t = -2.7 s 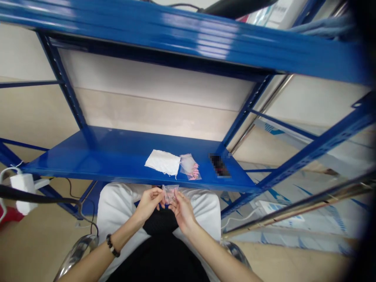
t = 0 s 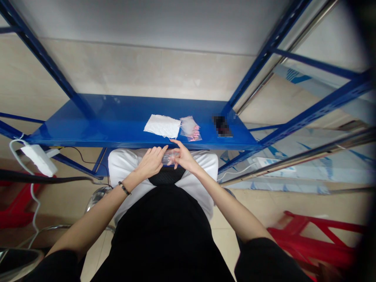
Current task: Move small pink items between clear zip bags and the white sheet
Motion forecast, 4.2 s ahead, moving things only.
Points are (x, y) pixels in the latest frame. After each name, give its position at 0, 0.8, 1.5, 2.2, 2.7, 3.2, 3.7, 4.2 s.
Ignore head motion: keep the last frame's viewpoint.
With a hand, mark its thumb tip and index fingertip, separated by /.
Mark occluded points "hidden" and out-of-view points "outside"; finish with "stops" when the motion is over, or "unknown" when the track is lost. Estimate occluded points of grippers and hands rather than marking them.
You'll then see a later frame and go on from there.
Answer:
small clear zip bag: (170, 157) (166, 153) (165, 158) (163, 168) (164, 168) (169, 167) (166, 163) (144, 142)
left hand: (161, 161)/(168, 146) (161, 160)/(163, 144) (161, 155)/(161, 153) (161, 162)/(167, 156) (163, 162)/(169, 152) (168, 169)/(172, 158) (165, 163)/(167, 149) (148, 144)/(146, 141)
right hand: (171, 158)/(170, 140) (172, 151)/(171, 144) (179, 149)/(171, 148) (174, 160)/(165, 158) (172, 163)/(167, 162) (171, 159)/(165, 159) (175, 161)/(172, 165) (171, 128)/(171, 139)

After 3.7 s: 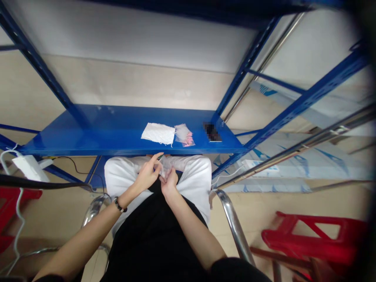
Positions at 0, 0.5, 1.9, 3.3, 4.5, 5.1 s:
small clear zip bag: (164, 166) (145, 149) (151, 152) (170, 112) (167, 119) (167, 119)
small clear zip bag: hidden hidden hidden hidden (183, 127) (182, 116)
left hand: (163, 167)/(164, 154) (147, 150)/(145, 148) (151, 152)/(151, 151) (155, 150)/(158, 140) (163, 153)/(169, 142) (167, 169)/(177, 157)
right hand: (171, 166)/(169, 170) (167, 135)/(167, 145) (151, 127)/(151, 129) (170, 107)/(178, 104) unknown

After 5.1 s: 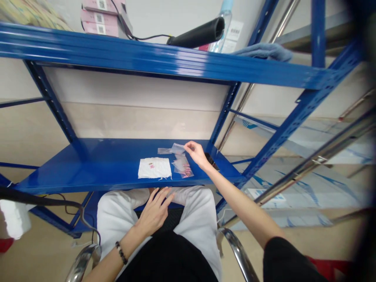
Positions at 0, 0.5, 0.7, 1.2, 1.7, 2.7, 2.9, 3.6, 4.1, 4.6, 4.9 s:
small clear zip bag: (178, 149) (170, 188) (164, 192) (162, 195) (163, 199) (162, 209) (162, 207) (164, 205) (165, 199) stops
left hand: (166, 206)/(176, 192) (158, 193)/(167, 195) (162, 194)/(164, 200) (158, 194)/(154, 187) (160, 199)/(158, 191) (163, 209)/(163, 220) (162, 210)/(162, 220) (161, 213)/(159, 220) (153, 196)/(157, 198) (159, 198)/(160, 199) (158, 197)/(157, 197)
right hand: (184, 148)/(184, 149) (181, 188)/(182, 188) (174, 192)/(176, 190) (170, 193)/(169, 194) (164, 200)/(167, 203) (162, 206)/(164, 211) (165, 208)/(165, 211) (170, 210)/(163, 195) (166, 200)/(165, 191) (165, 199)/(160, 193) (166, 196)/(167, 193)

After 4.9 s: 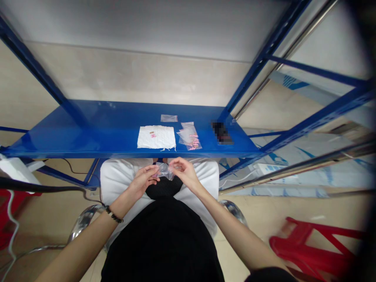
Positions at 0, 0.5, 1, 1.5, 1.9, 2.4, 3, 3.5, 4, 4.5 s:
small clear zip bag: (165, 170) (163, 165) (162, 165) (166, 170) (170, 174) (170, 182) (172, 181) (173, 183) (173, 182) (176, 185)
left hand: (160, 168)/(160, 168) (156, 165)/(154, 165) (154, 163)/(153, 164) (158, 168)/(156, 168) (164, 172)/(162, 171) (168, 178)/(169, 174) (168, 181)/(173, 170) (166, 185)/(174, 172) (168, 183)/(176, 173) (170, 190)/(168, 195)
right hand: (169, 168)/(170, 165) (174, 163)/(174, 161) (171, 167)/(172, 174) (182, 162)/(171, 161) (186, 168)/(175, 165) (181, 174)/(172, 173) (177, 176)/(171, 174) (177, 179)/(174, 177) (177, 178)/(174, 176) (179, 178)/(175, 179)

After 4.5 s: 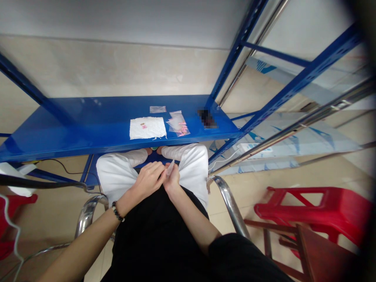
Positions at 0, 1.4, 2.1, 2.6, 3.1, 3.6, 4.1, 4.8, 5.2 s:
small clear zip bag: (170, 168) (169, 168) (167, 162) (134, 140) (130, 140) (134, 142) (134, 142) (134, 136) (127, 129)
left hand: (165, 171)/(164, 175) (164, 171)/(164, 174) (161, 164)/(161, 168) (129, 143)/(131, 146) (124, 142)/(125, 148) (128, 144)/(128, 151) (128, 144)/(128, 149) (129, 142)/(133, 139) (124, 135)/(127, 130)
right hand: (172, 163)/(170, 164) (175, 161)/(172, 167) (170, 163)/(168, 168) (160, 117)/(164, 129) (145, 118)/(149, 123) (146, 118)/(148, 121) (146, 117)/(148, 120) (153, 107)/(152, 111) (153, 106)/(153, 109)

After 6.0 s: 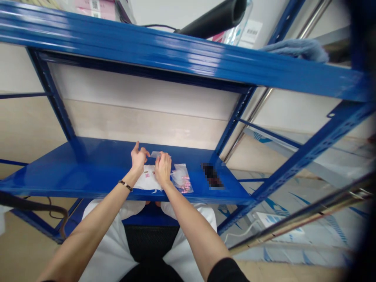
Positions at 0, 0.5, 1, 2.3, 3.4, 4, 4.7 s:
left hand: (148, 151)/(144, 143) (168, 269)/(181, 266) (143, 230)/(141, 242) (146, 220)/(149, 221) (156, 222)/(154, 230) (154, 221)/(153, 228) (155, 219)/(155, 224)
right hand: (158, 158)/(158, 154) (158, 160)/(156, 154) (170, 161)/(166, 160) (152, 215)/(154, 222) (154, 212)/(154, 218) (153, 213)/(151, 216) (153, 213)/(152, 214)

